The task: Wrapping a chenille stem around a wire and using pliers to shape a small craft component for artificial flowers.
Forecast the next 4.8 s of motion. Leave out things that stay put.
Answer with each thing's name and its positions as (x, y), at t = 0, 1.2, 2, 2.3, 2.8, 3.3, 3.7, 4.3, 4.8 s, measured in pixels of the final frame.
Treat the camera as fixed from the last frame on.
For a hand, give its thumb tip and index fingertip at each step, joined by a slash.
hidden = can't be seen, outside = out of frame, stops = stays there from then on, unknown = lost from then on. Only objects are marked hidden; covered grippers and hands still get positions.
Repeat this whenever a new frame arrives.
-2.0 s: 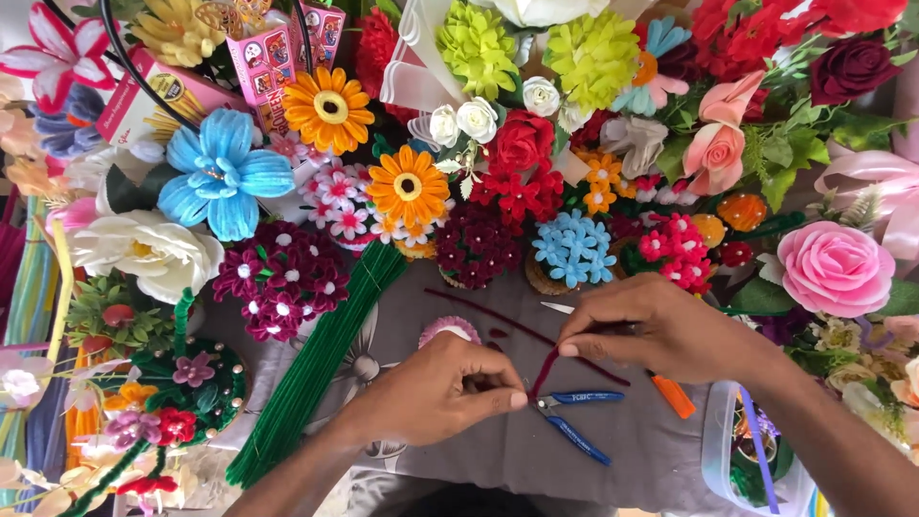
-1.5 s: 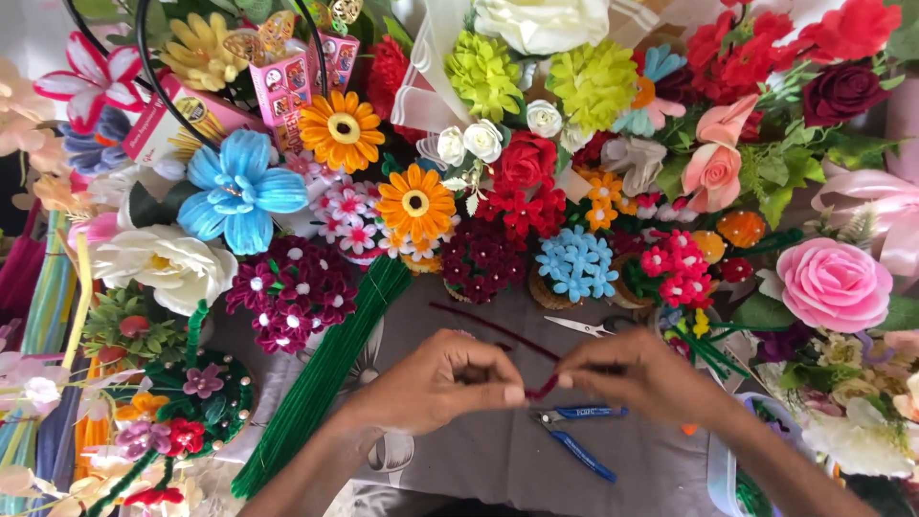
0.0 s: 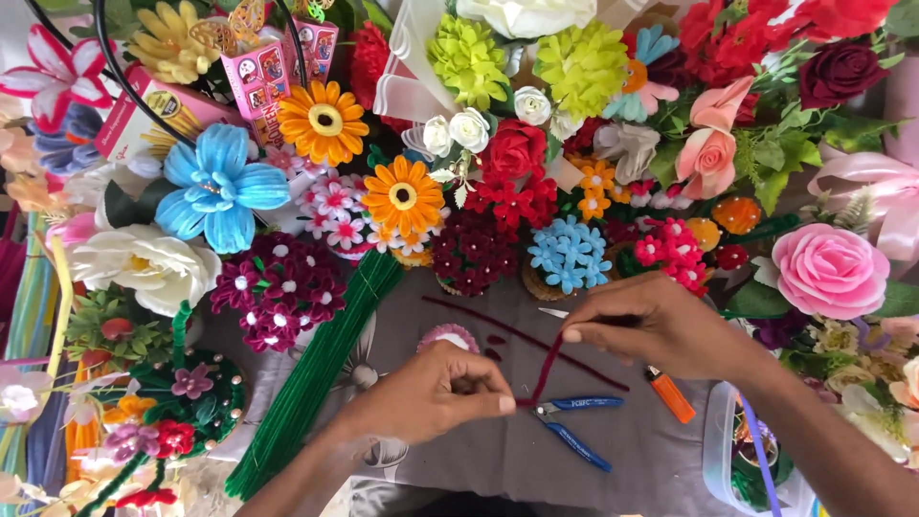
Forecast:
burgundy chenille stem wrapped on wire: (543, 376) (548, 384) (542, 370) (533, 337) (524, 325) (544, 336) (553, 365) (529, 340) (532, 349)
left hand: (517, 407)/(510, 419) (513, 405)/(512, 413) (510, 388)/(508, 400) (495, 345)/(499, 360) (516, 368)/(531, 337) (523, 341)/(536, 338) (534, 361)/(543, 376) (507, 335)/(511, 358) (510, 350)/(512, 370)
right hand: (574, 344)/(562, 349) (570, 344)/(558, 351) (583, 344)/(568, 346) (570, 385)/(556, 378) (586, 349)/(562, 344) (590, 364)/(567, 358) (576, 359)/(559, 363) (571, 386)/(555, 378) (580, 381)/(561, 375)

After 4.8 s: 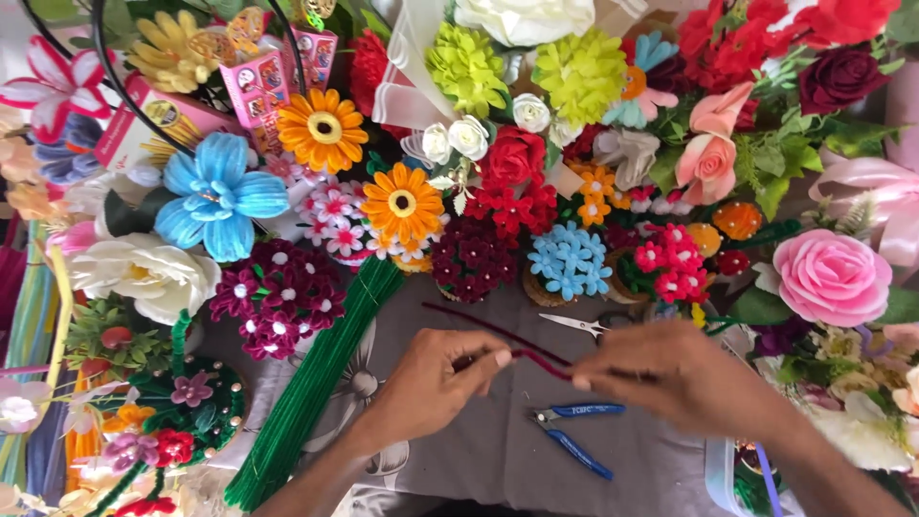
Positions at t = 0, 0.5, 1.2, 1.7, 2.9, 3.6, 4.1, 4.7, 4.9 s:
burgundy chenille stem wrapped on wire: (533, 356) (543, 370) (537, 351) (553, 383) (558, 375) (551, 341) (560, 356) (533, 341) (562, 387)
left hand: (510, 358)/(512, 378) (520, 384)/(516, 401) (509, 357)/(510, 377) (523, 398)/(517, 422) (527, 391)/(539, 402) (537, 360)/(546, 357) (545, 358)/(546, 380) (512, 344)/(513, 363) (537, 394)/(542, 411)
right hand: (580, 390)/(562, 383) (584, 376)/(566, 370) (584, 391)/(574, 390) (583, 352)/(568, 354) (586, 355)/(564, 349) (608, 365)/(584, 353) (592, 364)/(569, 360) (581, 398)/(568, 397) (578, 370)/(570, 376)

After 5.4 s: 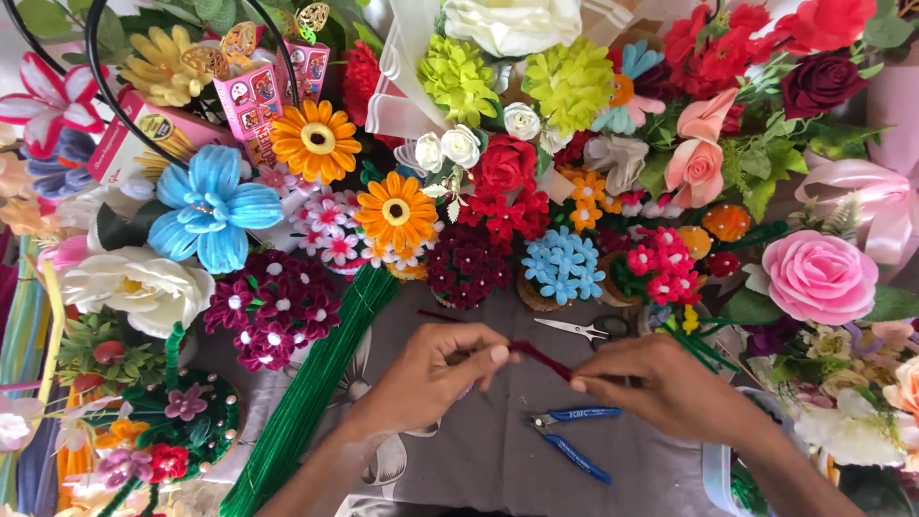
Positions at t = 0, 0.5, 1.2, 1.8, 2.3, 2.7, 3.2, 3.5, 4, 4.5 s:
burgundy chenille stem wrapped on wire: (533, 352) (531, 348) (531, 339) (534, 334) (537, 335) (543, 333) (558, 367) (552, 370) (561, 385) (535, 341)
left hand: (506, 352)/(512, 367) (505, 353)/(501, 376) (501, 350)/(501, 375) (505, 350)/(513, 367) (519, 365)/(541, 345) (532, 354)/(543, 342) (544, 372)/(545, 393) (540, 390)/(538, 405) (540, 387)/(542, 406) (514, 345)/(521, 361)
right hand: (578, 388)/(562, 389) (584, 383)/(571, 387) (577, 390)/(564, 393) (591, 383)/(576, 380) (589, 360)/(577, 371) (592, 373)/(575, 375) (583, 362)/(575, 374) (581, 350)/(571, 352) (576, 359)/(569, 367) (575, 367)/(568, 373)

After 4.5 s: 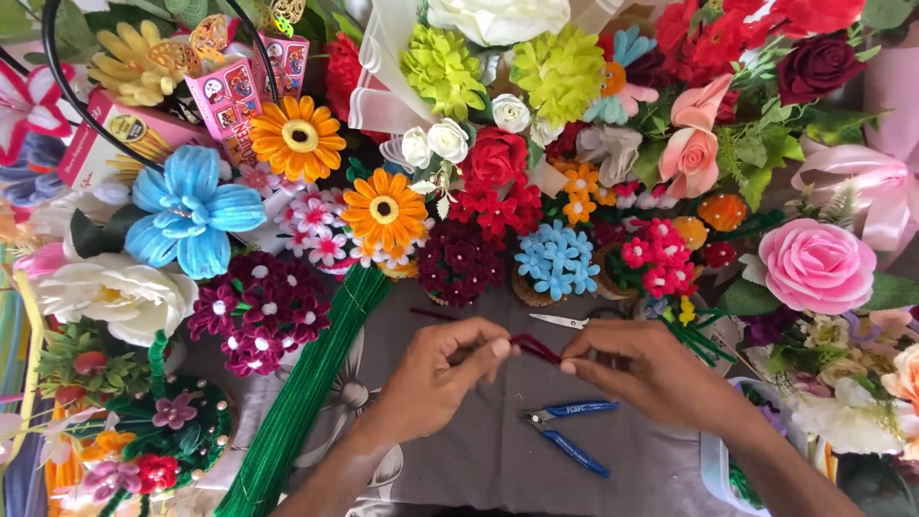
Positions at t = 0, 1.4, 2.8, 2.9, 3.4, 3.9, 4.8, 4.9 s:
burgundy chenille stem wrapped on wire: (527, 342) (550, 371) (520, 333) (523, 340) (534, 356) (560, 399) (545, 395) (540, 385)
left hand: (506, 347)/(514, 362) (535, 383)/(539, 384) (509, 345)/(514, 358) (509, 346)/(518, 362) (530, 372)/(532, 386) (545, 406)/(546, 423) (534, 402)/(535, 420) (530, 396)/(527, 414)
right hand: (568, 368)/(562, 373) (583, 349)/(564, 341) (561, 366)/(553, 358) (562, 363)/(551, 353) (559, 372)/(553, 367) (568, 369)/(562, 374) (562, 378)/(556, 381) (553, 374)/(556, 375)

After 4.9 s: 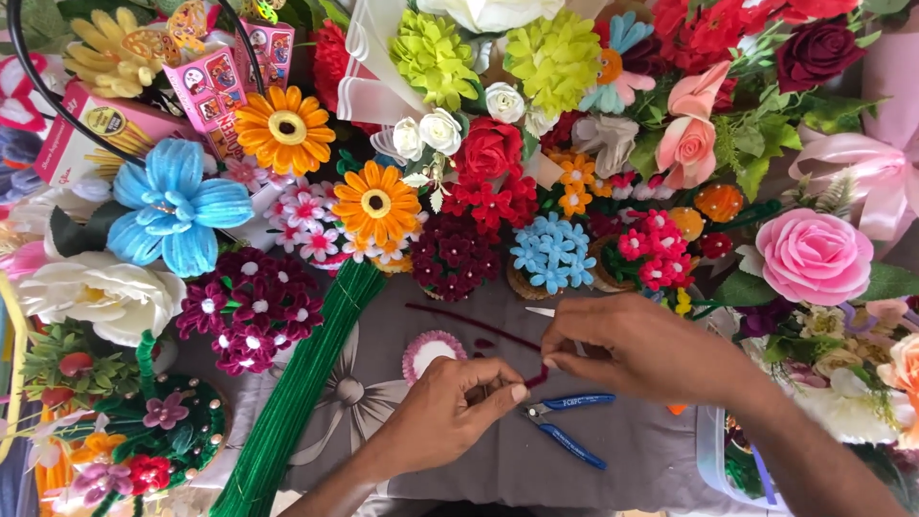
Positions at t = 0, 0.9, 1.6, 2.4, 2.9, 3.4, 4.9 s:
burgundy chenille stem wrapped on wire: (536, 381) (532, 339) (562, 418) (506, 424) (554, 415) (513, 370) (495, 425)
left hand: (526, 392)/(523, 410) (531, 346)/(542, 357) (560, 427)/(553, 450) (541, 387)/(549, 404) (552, 427)/(555, 444) (523, 356)/(538, 366) (532, 387)/(546, 404)
right hand: (549, 370)/(552, 371) (558, 360)/(546, 343) (565, 399)/(566, 407) (565, 367)/(565, 376) (562, 415)/(559, 417) (542, 354)/(544, 340) (561, 374)/(547, 381)

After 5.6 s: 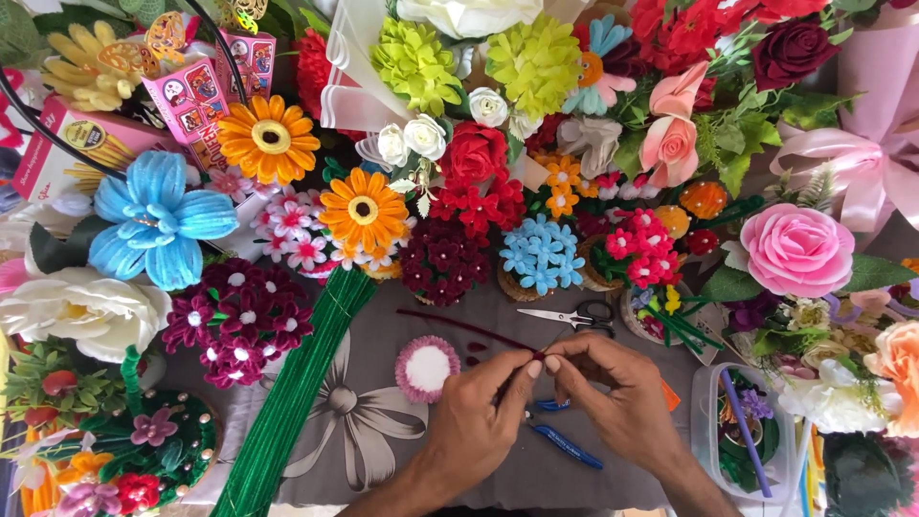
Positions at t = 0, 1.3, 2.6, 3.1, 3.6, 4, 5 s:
burgundy chenille stem wrapped on wire: (503, 395) (479, 450) (490, 426) (493, 358) (478, 366) (468, 361) (391, 354)
left hand: (536, 371)/(541, 365) (542, 387)/(550, 410) (521, 399)/(547, 420) (420, 336)/(501, 348) (519, 417)/(529, 409) (515, 423)/(501, 450) (437, 395)/(442, 412)
right hand: (552, 366)/(542, 361) (562, 380)/(552, 382) (589, 375)/(576, 385) (573, 414)/(561, 417) (535, 429)/(523, 432) (525, 440)/(521, 446) (530, 475)/(519, 490)

